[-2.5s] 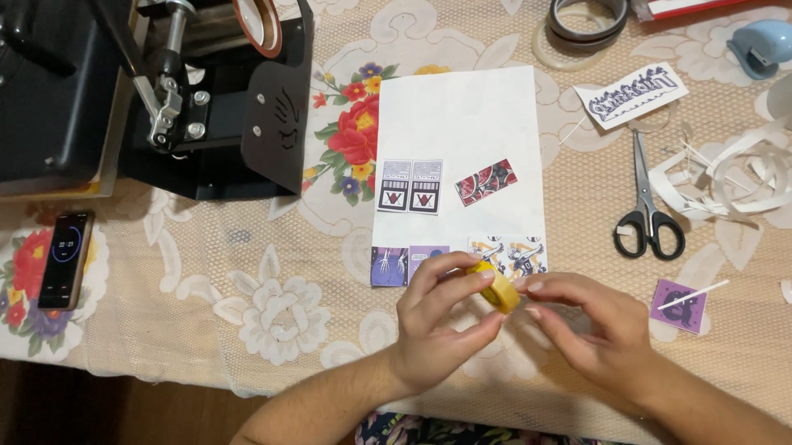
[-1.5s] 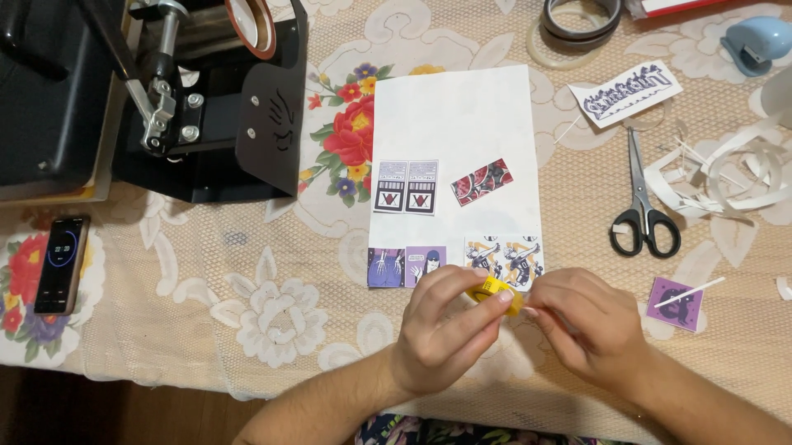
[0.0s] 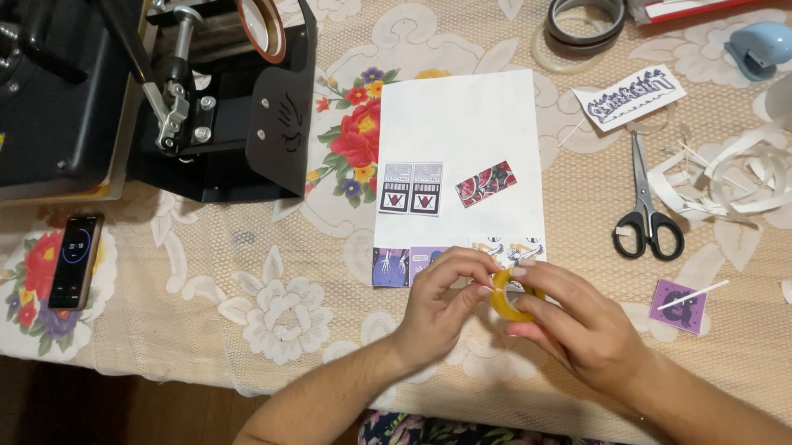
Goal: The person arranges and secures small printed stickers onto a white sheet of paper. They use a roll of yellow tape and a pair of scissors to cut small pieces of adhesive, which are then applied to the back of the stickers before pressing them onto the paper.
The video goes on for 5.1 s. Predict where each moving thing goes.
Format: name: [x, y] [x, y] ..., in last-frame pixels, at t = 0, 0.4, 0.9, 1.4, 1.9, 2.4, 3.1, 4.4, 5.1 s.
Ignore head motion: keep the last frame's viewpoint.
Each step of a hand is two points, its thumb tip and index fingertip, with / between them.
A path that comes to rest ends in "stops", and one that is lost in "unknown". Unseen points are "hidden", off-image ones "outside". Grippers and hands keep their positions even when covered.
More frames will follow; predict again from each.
yellow tape roll: [516, 295] [522, 279] [546, 247] [568, 237] [602, 227] [614, 219] [622, 213] [573, 182] [573, 182]
black-handled scissors: [643, 204] [643, 204] [643, 204] [642, 206] [665, 215] outside [763, 242] [603, 239] [603, 239]
small piece of clear tape: hidden hidden hidden hidden hidden hidden hidden outside [548, 367]
left hand: [490, 286]/[493, 285] [480, 276]/[485, 280] [564, 240]/[558, 235] [594, 211]/[626, 232] [624, 203]/[660, 230] [661, 193]/[667, 227] [688, 203]/[685, 220] outside outside
right hand: [508, 332]/[519, 299] [508, 314]/[527, 288] [543, 279]/[561, 267] [638, 237]/[653, 204] [665, 241]/[664, 189] [780, 313]/outside [750, 296]/[761, 241] [588, 377]/[589, 425] [589, 374]/[590, 353]

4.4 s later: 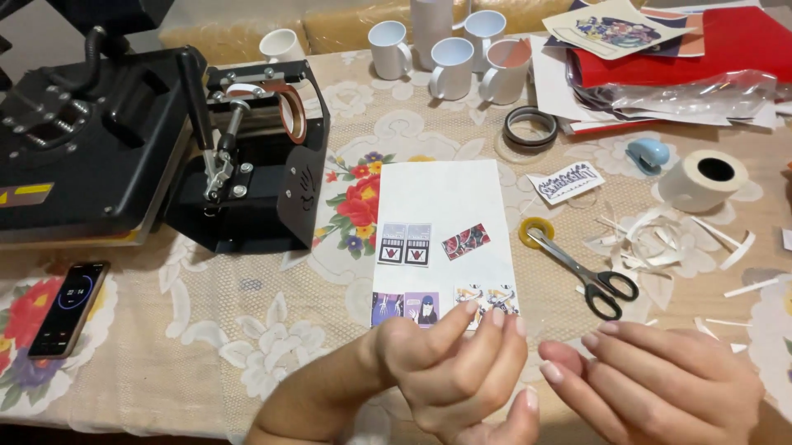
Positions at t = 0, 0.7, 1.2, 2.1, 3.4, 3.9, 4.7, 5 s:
small piece of clear tape: [535, 346] [525, 317] [524, 304] [520, 304] [508, 289] [513, 296] [529, 293] [542, 261]
left hand: [518, 388]/[528, 386] [511, 359]/[502, 354] [496, 293]/[510, 313] [494, 320]/[507, 313] [496, 292]/[492, 237] [506, 297]/[504, 246] [508, 289]/[504, 259] [501, 304]/[503, 272]
right hand: [554, 342]/[557, 366] [554, 335]/[552, 316] [553, 306]/[535, 311] [537, 314]/[528, 310] [522, 289]/[524, 282] [556, 300]/[528, 294] [541, 307]/[541, 282] [557, 300]/[556, 264]

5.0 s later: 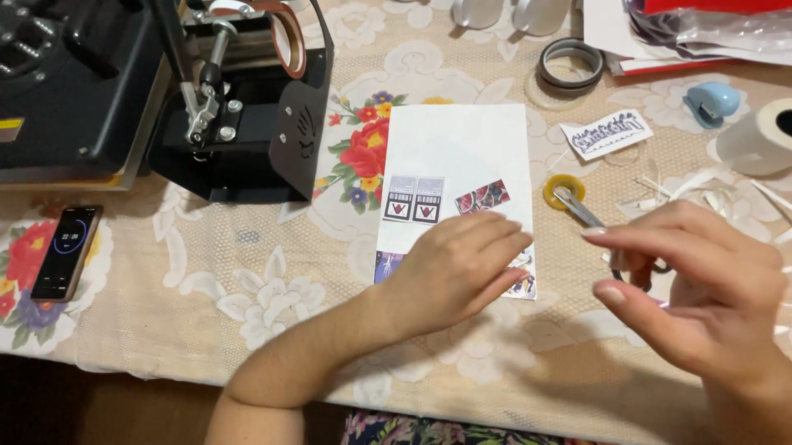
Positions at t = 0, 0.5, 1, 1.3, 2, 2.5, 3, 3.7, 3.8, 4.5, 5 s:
white sticker with orange and navy figures: [517, 272] [506, 281] [510, 279] [495, 276] [460, 261] [463, 264] [460, 264] [459, 263] [456, 255] [497, 300] [506, 320]
small piece of clear tape: [582, 234] [546, 252] [535, 227] [522, 205] [473, 275] [473, 271] [469, 269] [466, 265] [464, 258] [500, 301] hidden
left hand: [525, 278]/[529, 241] [483, 319]/[507, 288] [479, 274]/[492, 262] [481, 272]/[492, 272] [450, 278]/[430, 321] [453, 283]/[437, 327] [463, 274]/[467, 257] [456, 266]/[462, 252] [453, 272]/[465, 261] [477, 303]/[495, 298] [491, 352]/[502, 306]
right hand: [595, 281]/[599, 238] [554, 309]/[550, 254] [534, 296]/[536, 230] [524, 276]/[526, 211] [449, 331]/[478, 282] [450, 329]/[477, 279] [448, 331]/[476, 277] [484, 333]/[494, 282] [521, 306]/[506, 279] [530, 327]/[534, 312] [509, 338]/[536, 333]

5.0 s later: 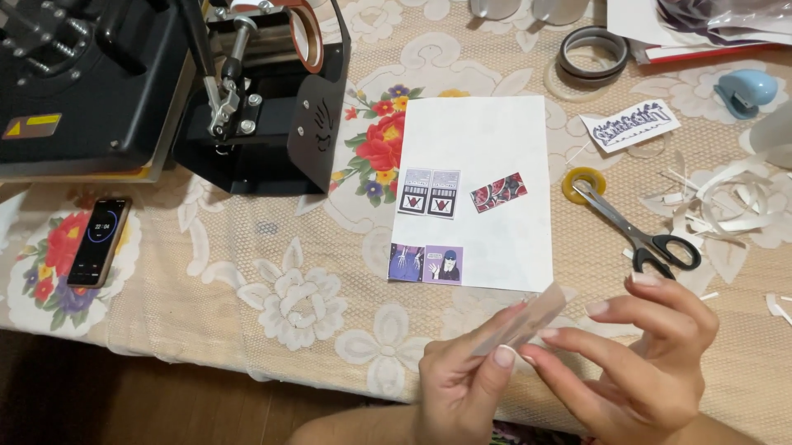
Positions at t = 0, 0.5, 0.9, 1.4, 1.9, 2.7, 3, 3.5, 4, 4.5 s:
white sticker with orange and navy figures: [521, 320] [524, 322] [522, 319] [515, 311] [516, 312] [512, 311] [514, 311] [517, 313] [525, 301] [536, 298]
small piece of clear tape: hidden hidden hidden [527, 317] [528, 317] [531, 316] [533, 315] [544, 315] [573, 314] [574, 337]
left hand: [506, 353]/[517, 306] [506, 345]/[522, 305] [505, 342]/[522, 300] [499, 325]/[524, 314] [499, 334]/[521, 296] [497, 325]/[525, 312] [500, 325]/[527, 316] [502, 325]/[520, 336] [509, 300]/[521, 276] [526, 316]/[524, 307]
right hand: [524, 339]/[553, 334] [539, 327]/[551, 325] [524, 323]/[548, 318] [539, 313]/[553, 315] [524, 311]/[540, 310] [533, 315]/[545, 314] [536, 316]/[547, 316] [546, 316]/[557, 314] [583, 325]/[585, 325] [573, 337]/[599, 333]

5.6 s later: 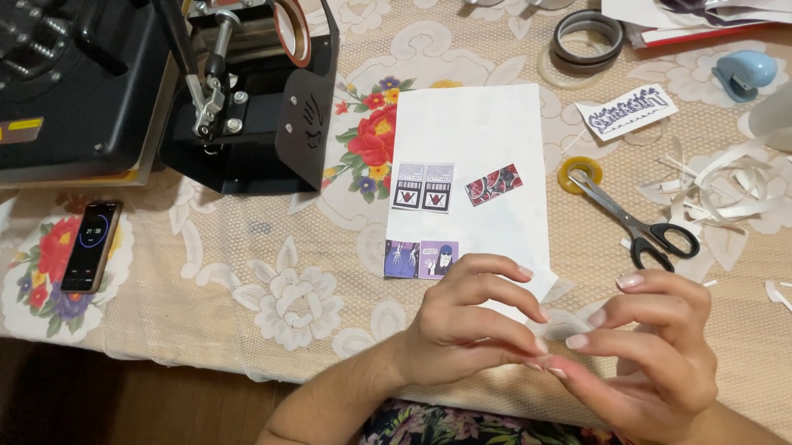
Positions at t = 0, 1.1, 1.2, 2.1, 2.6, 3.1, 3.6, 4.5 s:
white sticker with orange and navy figures: [526, 293] [526, 293] [526, 293] [526, 293] [526, 293] [518, 287] stops
small piece of clear tape: [559, 334] [550, 343] [550, 343] [545, 341] [537, 330] [520, 299] [515, 293] [516, 292]
left hand: [540, 364]/[540, 348] [541, 370]/[530, 356] [543, 371]/[535, 355] [531, 360]/[520, 344] [525, 368]/[526, 319] [494, 321]/[505, 288] [494, 320]/[504, 293] [500, 332]/[508, 292]
right hand: [548, 356]/[581, 341] [551, 382]/[549, 353] [548, 380]/[548, 355] [543, 377]/[547, 364] [567, 350]/[548, 343] [530, 325]/[525, 298] [524, 317]/[519, 291] [531, 315]/[523, 290]

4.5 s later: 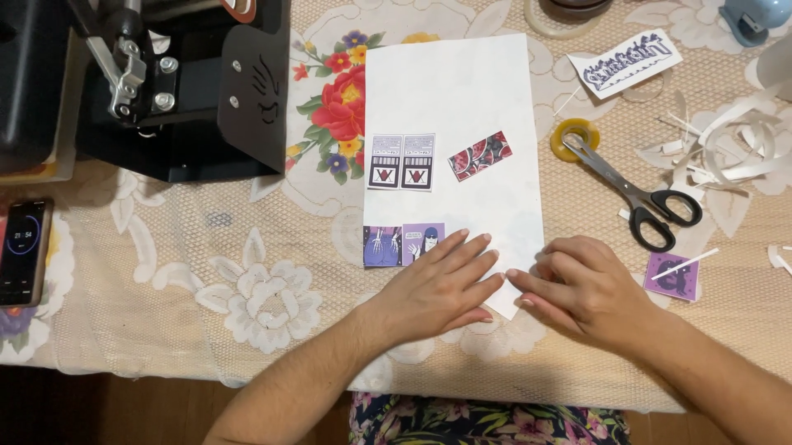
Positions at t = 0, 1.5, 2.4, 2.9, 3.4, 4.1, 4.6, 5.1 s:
white sticker with orange and navy figures: [509, 274] [523, 259] [508, 235] stops
left hand: [491, 319]/[497, 277] [472, 270]/[478, 253] [489, 271]/[492, 191] [486, 267]/[493, 193] [490, 271]/[494, 191] [490, 276]/[494, 188] [486, 266]/[491, 193] [482, 266]/[507, 233]
right hand: [523, 301]/[514, 275] [571, 258]/[556, 226] [542, 224]/[543, 185] [544, 224]/[549, 191] [548, 272]/[542, 187] [538, 273]/[535, 191] [538, 274]/[534, 192] [540, 273]/[531, 213]

